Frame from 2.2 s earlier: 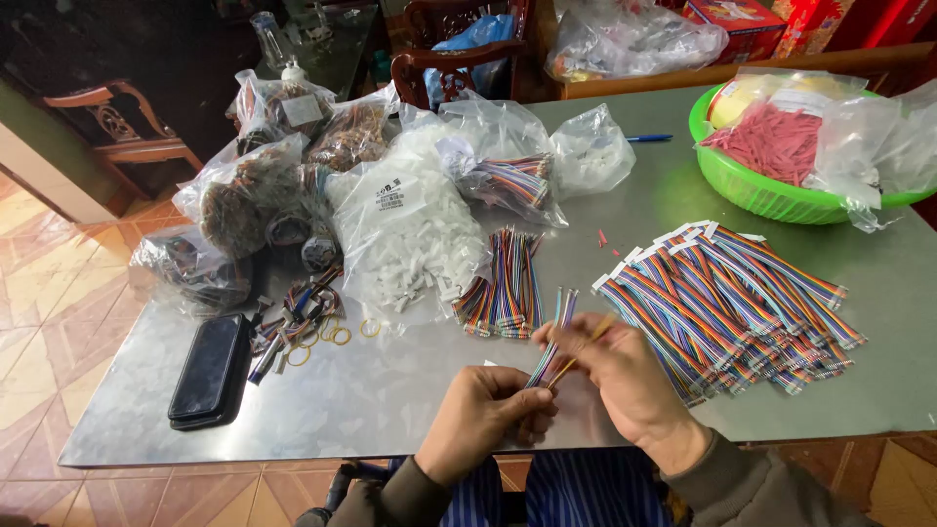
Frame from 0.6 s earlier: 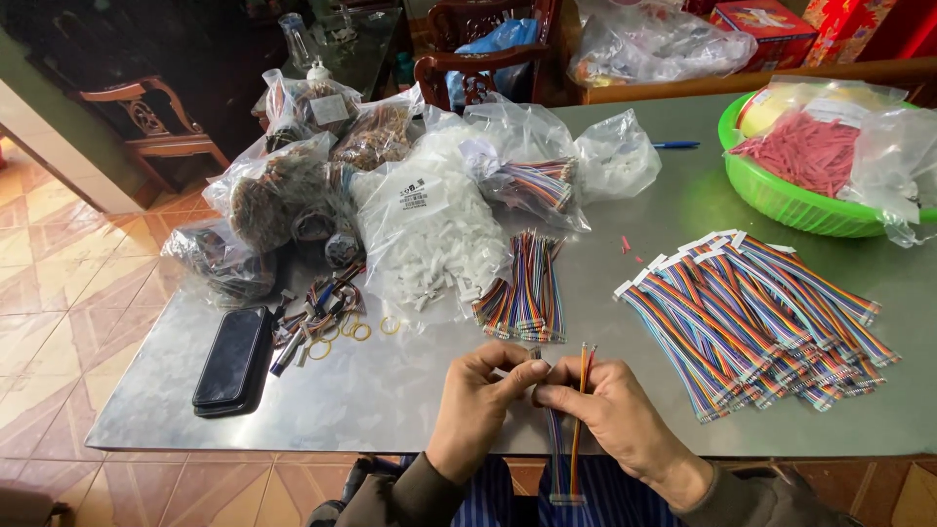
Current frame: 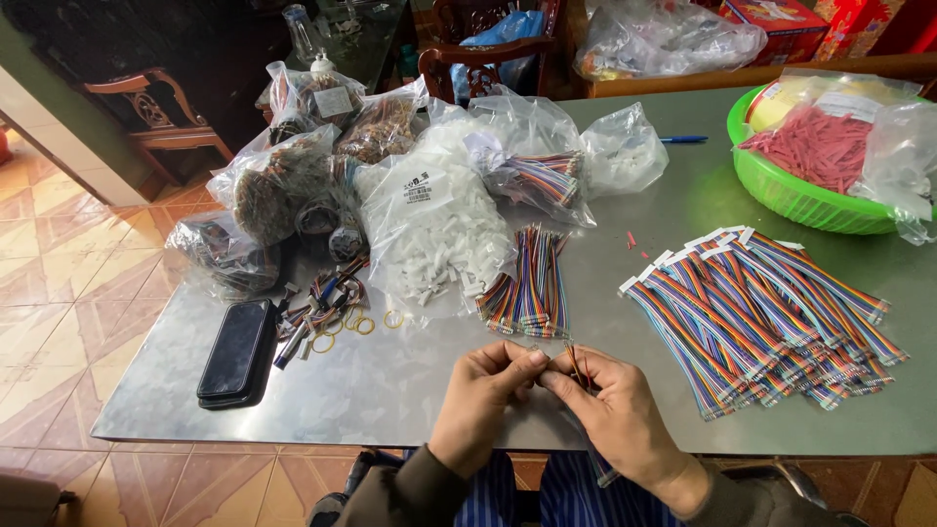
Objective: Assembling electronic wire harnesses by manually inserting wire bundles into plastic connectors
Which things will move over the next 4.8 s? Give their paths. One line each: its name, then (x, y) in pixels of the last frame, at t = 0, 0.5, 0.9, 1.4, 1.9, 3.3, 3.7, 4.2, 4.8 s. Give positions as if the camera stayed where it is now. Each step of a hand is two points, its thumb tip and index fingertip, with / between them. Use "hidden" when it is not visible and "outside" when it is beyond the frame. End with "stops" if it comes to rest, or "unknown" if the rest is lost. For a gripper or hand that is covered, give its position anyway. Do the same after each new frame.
rainbow ribbon wire bundle: (577, 417) (591, 424) (586, 413) (585, 413) (620, 396) (595, 377) (596, 378) (595, 370) (594, 368)
small white plastic connector: hidden hidden hidden hidden (514, 364) (538, 353) (539, 354) (544, 358) (548, 359)
left hand: (543, 357)/(536, 372) (540, 359)/(529, 369) (545, 357)/(536, 372) (536, 350)/(531, 370) (504, 351)/(509, 339) (532, 346)/(538, 336) (533, 347)/(539, 338) (539, 351)/(543, 344) (545, 364)/(547, 342)
right hand: (539, 374)/(534, 391) (544, 380)/(552, 391) (545, 373)/(547, 387) (548, 370)/(549, 386) (574, 349)/(574, 360) (557, 365)/(558, 377) (557, 367)/(558, 377) (558, 366)/(570, 386) (569, 363)/(590, 386)

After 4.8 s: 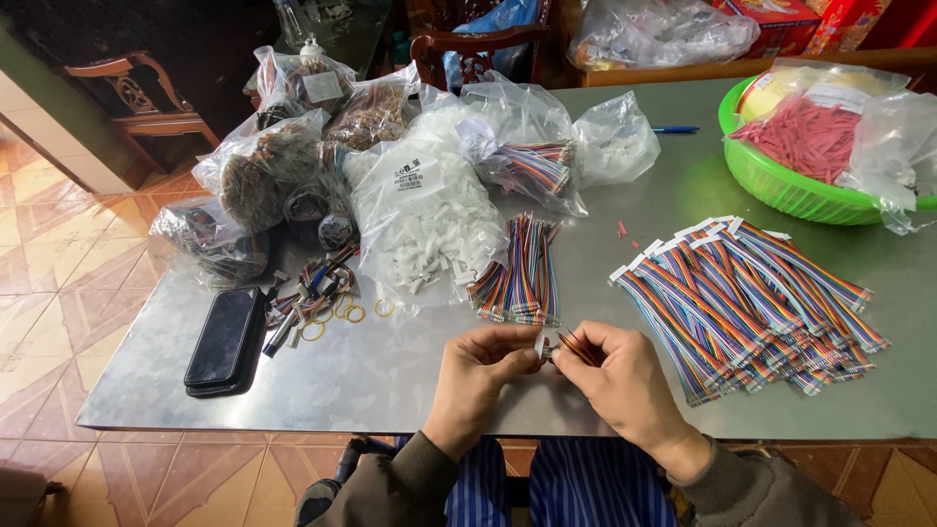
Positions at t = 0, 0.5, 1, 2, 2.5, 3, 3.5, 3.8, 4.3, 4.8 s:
rainbow ribbon wire bundle: (584, 356) (583, 355) (583, 362) (583, 360) (604, 399) (586, 402) stops
right hand: (559, 352)/(579, 373) (556, 352)/(576, 374) (551, 353)/(566, 371) (547, 352)/(558, 366) (545, 351)/(550, 367) (538, 353)/(549, 365) (539, 353)/(546, 365) (546, 361)/(551, 373) (542, 360)/(553, 368) (539, 353)/(550, 369)

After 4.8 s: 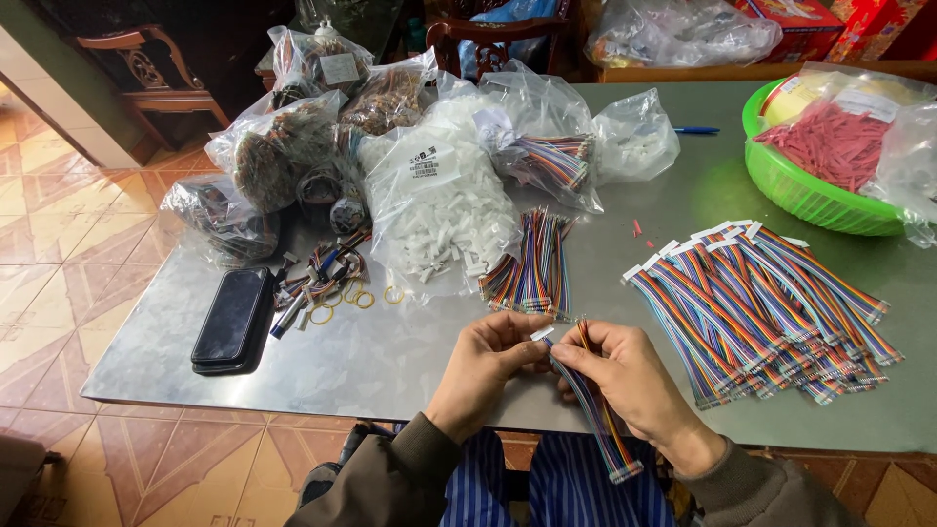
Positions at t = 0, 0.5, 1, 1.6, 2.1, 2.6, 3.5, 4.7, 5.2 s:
rainbow ribbon wire bundle: (593, 401) (588, 405) (601, 407) (604, 404) (589, 367) (604, 401) (605, 399) (607, 400) (598, 401)
right hand: (552, 347)/(563, 363) (553, 351)/(560, 363) (551, 358)/(556, 361) (558, 361)/(574, 371) (561, 360)/(581, 373) (563, 358)/(582, 372) (556, 362)/(561, 366) (558, 358)/(568, 365) (562, 363)/(574, 377)

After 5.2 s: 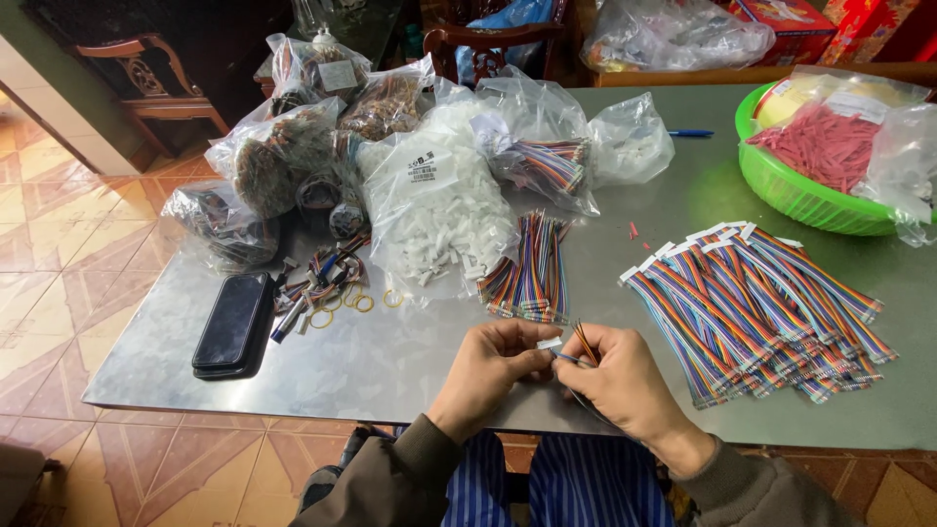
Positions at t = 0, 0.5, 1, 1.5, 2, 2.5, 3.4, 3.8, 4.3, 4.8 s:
rainbow ribbon wire bundle: (594, 401) (600, 402) (597, 401) (589, 353) (587, 352) (589, 348) (600, 384) (598, 389) (600, 394) (591, 370)
left hand: (552, 355)/(558, 335) (552, 356)/(558, 336) (554, 353)/(559, 334) (537, 339)/(549, 320) (535, 334)/(548, 319) (540, 334)/(547, 326) (541, 333)/(546, 330) (542, 328)/(540, 352) stops
right hand: (559, 364)/(571, 377) (557, 366)/(567, 373) (560, 363)/(568, 372) (553, 349)/(566, 362) (557, 342)/(562, 354) (564, 342)/(572, 362) (559, 338)/(569, 357) (553, 347)/(563, 359) (557, 341)/(560, 352) (558, 342)/(558, 352)

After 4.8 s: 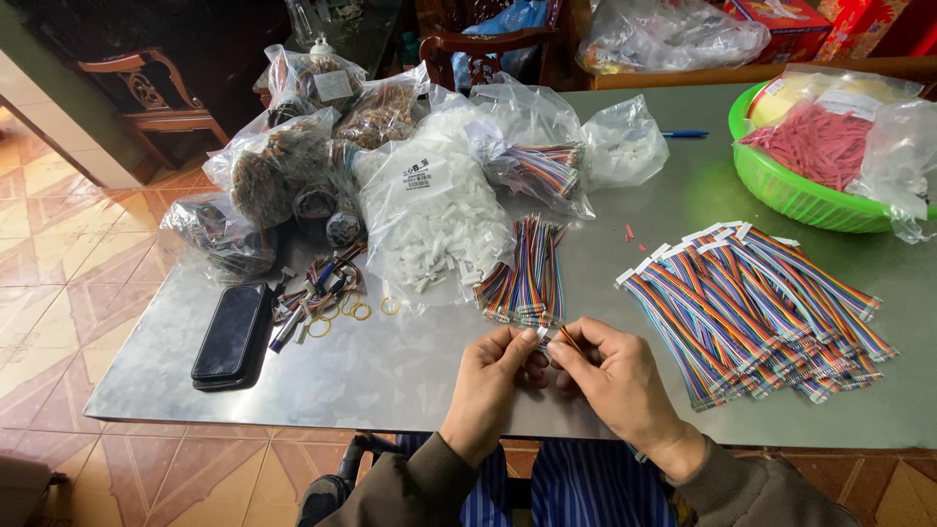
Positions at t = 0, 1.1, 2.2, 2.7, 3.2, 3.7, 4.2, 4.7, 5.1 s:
rainbow ribbon wire bundle: (586, 373) (580, 366) (575, 406) (575, 410) (574, 408) (579, 409) (576, 407) (585, 408) (584, 411)
left hand: (532, 331)/(539, 358) (543, 337)/(545, 360) (533, 328)/(531, 353) (535, 339)/(550, 323) (543, 351)/(545, 331) (547, 353)/(547, 340) (546, 351)/(546, 338) (545, 348)/(545, 336) (539, 339)/(531, 365)
right hand: (552, 346)/(553, 356) (557, 349)/(563, 368) (543, 358)/(550, 368) (551, 361)/(557, 371) (555, 352)/(561, 364) (555, 361)/(564, 377) (553, 358)/(559, 375) (558, 350)/(566, 372) (550, 362)/(564, 384)

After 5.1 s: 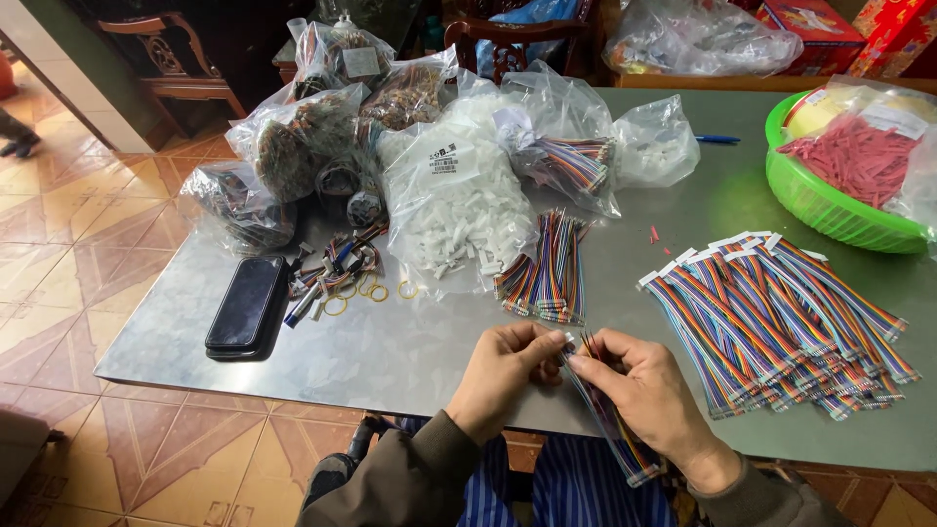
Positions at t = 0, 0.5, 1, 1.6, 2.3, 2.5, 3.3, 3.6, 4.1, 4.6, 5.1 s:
rainbow ribbon wire bundle: (605, 410) (594, 412) (595, 394) (575, 340) (592, 355) (609, 366) (598, 427) (609, 429) (610, 408) (623, 406) (620, 423)
small white plastic connector: (567, 338) (568, 335) (583, 315) (575, 249) (599, 263) (624, 284) (576, 355) (572, 350) (564, 341) stops
left hand: (563, 334)/(554, 360) (561, 330)/(556, 353) (569, 333)/(576, 336) (591, 374)/(583, 403) (604, 400)/(598, 416) (616, 423)/(604, 441) (575, 359)/(570, 360) (583, 357)/(570, 367) (576, 345)/(576, 323) (559, 345)/(558, 341) (556, 336)/(563, 331)
right hand: (572, 357)/(586, 381) (565, 362)/(559, 371) (584, 341)/(580, 355) (574, 360)/(577, 371) (602, 334)/(598, 338) (630, 314)/(626, 320) (573, 368)/(585, 383) (575, 369)/(587, 387) (582, 349)/(580, 367) (591, 341)/(594, 352) (583, 350)/(579, 358)

